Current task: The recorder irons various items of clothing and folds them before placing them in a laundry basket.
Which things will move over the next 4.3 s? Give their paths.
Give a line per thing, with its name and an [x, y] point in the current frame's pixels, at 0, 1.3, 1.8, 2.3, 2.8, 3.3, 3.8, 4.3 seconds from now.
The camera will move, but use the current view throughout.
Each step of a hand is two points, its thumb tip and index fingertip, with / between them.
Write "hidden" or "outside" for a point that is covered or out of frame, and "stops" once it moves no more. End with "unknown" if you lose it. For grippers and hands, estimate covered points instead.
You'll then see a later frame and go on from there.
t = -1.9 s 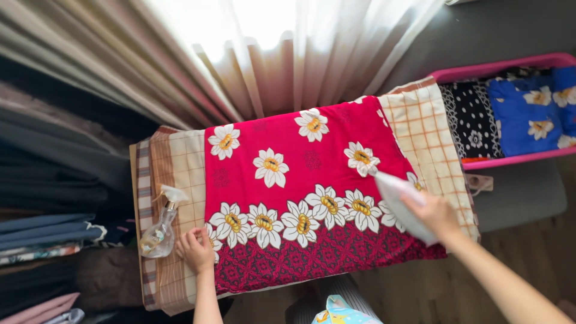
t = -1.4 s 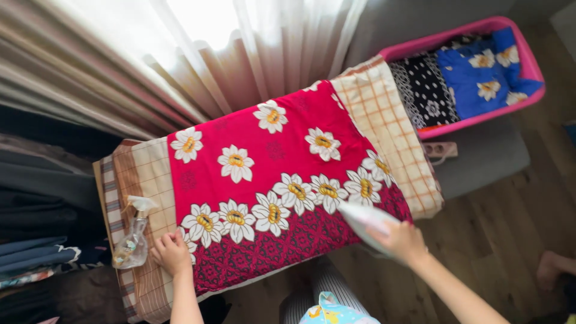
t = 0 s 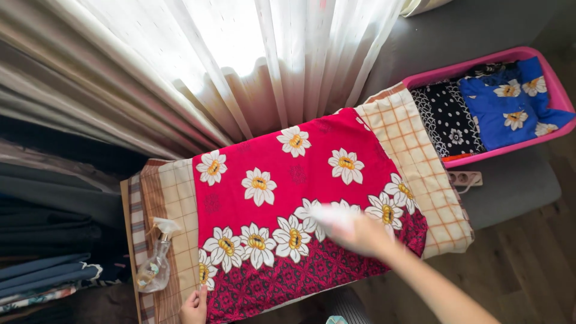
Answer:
white and pink iron: [340, 221] [379, 156] [420, 219] [466, 139] [338, 189] [334, 195] [339, 213] [339, 213]
red floral garment: [297, 212] [297, 212] [297, 212] [297, 212] [297, 212] [293, 189] [288, 194] [291, 190]
left hand: [205, 285]/[205, 297] [202, 279]/[205, 286] [196, 276]/[198, 278] [189, 264]/[190, 271] [189, 201]/[187, 204] [191, 169]/[189, 176] [181, 164]/[194, 166] [183, 162]/[181, 168]
right hand: [336, 228]/[346, 223] [375, 142]/[390, 150] [416, 208]/[431, 215] [445, 158]/[449, 142] [333, 188]/[346, 181] [324, 203]/[334, 196] [335, 115]/[340, 122] [344, 107]/[357, 101]

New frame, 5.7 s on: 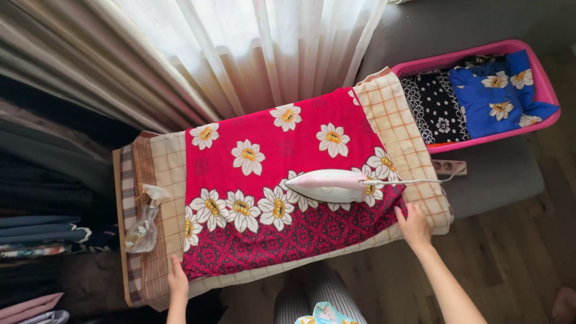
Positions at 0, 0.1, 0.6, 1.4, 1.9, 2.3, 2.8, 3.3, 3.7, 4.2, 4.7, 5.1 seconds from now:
white and pink iron: [328, 185] [328, 185] [321, 184] [297, 169] [272, 234] [247, 203] [215, 193] [201, 225] [201, 244] [200, 186] [216, 180] [214, 172]
red floral garment: [288, 187] [288, 184] [288, 181] [286, 179] [284, 185] [278, 181] [273, 181] [269, 181] [262, 178] stops
left hand: [178, 252]/[191, 254] [178, 253]/[190, 253] [191, 263]/[191, 266] [189, 265]/[189, 268] [188, 267]/[188, 274] [188, 266]/[189, 269] [187, 265]/[186, 267] [185, 267]/[178, 272] [154, 282]/[155, 285] [173, 258]/[167, 261] [186, 244]/[165, 237] [187, 248]/[163, 244]
right hand: [396, 207]/[405, 205] [402, 210]/[411, 207] [323, 183]/[337, 172] [280, 173]/[301, 165] [252, 253]/[271, 237] [223, 217]/[249, 203] [189, 203]/[211, 190] [174, 239]/[197, 222] [174, 264]/[195, 247] [174, 198]/[196, 185] [198, 182]/[214, 171] [191, 176]/[216, 162]

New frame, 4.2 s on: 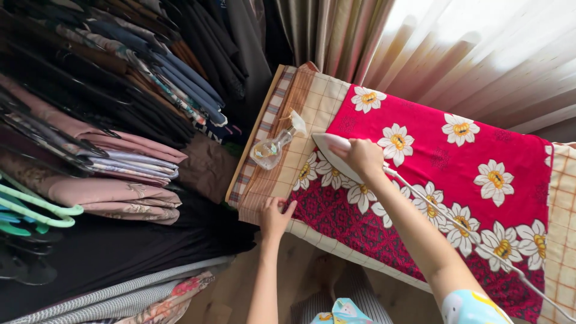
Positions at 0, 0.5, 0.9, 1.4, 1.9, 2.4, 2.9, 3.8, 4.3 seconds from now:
white and pink iron: [340, 154] [353, 155] [356, 145] [377, 112] [391, 225] [438, 178] [469, 278] [523, 299] [469, 237]
left hand: [288, 199]/[280, 198] [305, 196]/[295, 179] [304, 200]/[290, 183] [307, 203]/[302, 184] [305, 203]/[300, 184] [305, 201]/[298, 184] [376, 217]/[376, 201] [388, 232]/[397, 214] [389, 288]/[419, 277]
right hand: [329, 153]/[349, 153] [352, 153]/[370, 152] [348, 143]/[374, 144] [370, 105]/[388, 110] [382, 239]/[395, 232] [431, 180]/[455, 186] [461, 285]/[474, 285] [523, 289]/[536, 301] [457, 241]/[471, 242]

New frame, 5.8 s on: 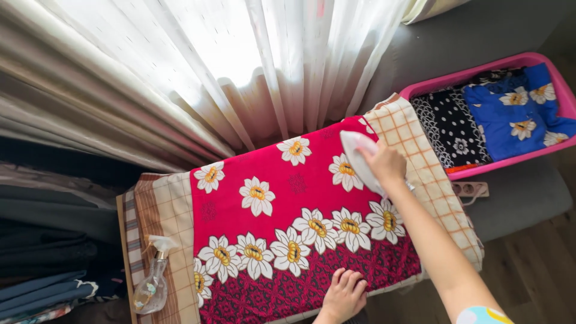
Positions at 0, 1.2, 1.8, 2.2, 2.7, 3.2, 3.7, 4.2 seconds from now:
white and pink iron: [364, 160] [375, 171] [331, 202] [360, 164] [432, 157] [429, 152] [420, 171] [420, 171]
red floral garment: [297, 221] [297, 221] [297, 221] [297, 221] [297, 221] [297, 221] [299, 223] [288, 210]
left hand: [364, 294]/[364, 281] [362, 292]/[362, 286] [358, 290]/[363, 281] [360, 286]/[364, 279] [359, 290]/[362, 283] [360, 305]/[359, 286] [212, 282]/[192, 285] [133, 266]/[152, 254]
right hand: [355, 151]/[375, 154] [362, 158]/[378, 161] [327, 192]/[345, 182] [355, 143]/[373, 148] [423, 146]/[441, 141] [422, 150]/[434, 141] [405, 219]/[425, 207] [448, 161]/[428, 162]

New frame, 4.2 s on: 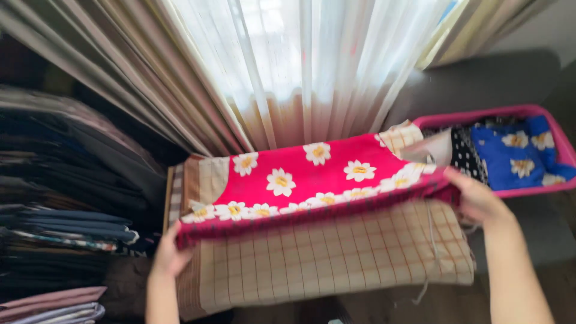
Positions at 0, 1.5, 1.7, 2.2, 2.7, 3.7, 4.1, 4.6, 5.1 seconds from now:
white and pink iron: [430, 149] [430, 149] [430, 149] [430, 149] [430, 149] [430, 149] [430, 149] [430, 149] [340, 162]
red floral garment: [311, 184] [310, 280] [308, 270] [313, 234] [311, 225] stops
clear spray bottle: [183, 235] [183, 235] [183, 235] [183, 235] [183, 235] [185, 231] [245, 256] [227, 257] [180, 241]
left hand: [177, 220]/[191, 216] outside outside outside/[228, 319] [228, 309]/[228, 312] [193, 234]/[185, 227] [260, 252]/[256, 252] [246, 255]/[241, 247] [217, 229]/[202, 210]
right hand: [446, 170]/[429, 171] outside [538, 279]/[530, 288] [413, 278]/[421, 281] [414, 266]/[413, 266] [455, 306]/[458, 314] [482, 282]/[488, 291] [441, 192]/[453, 178] [351, 181]/[357, 175]

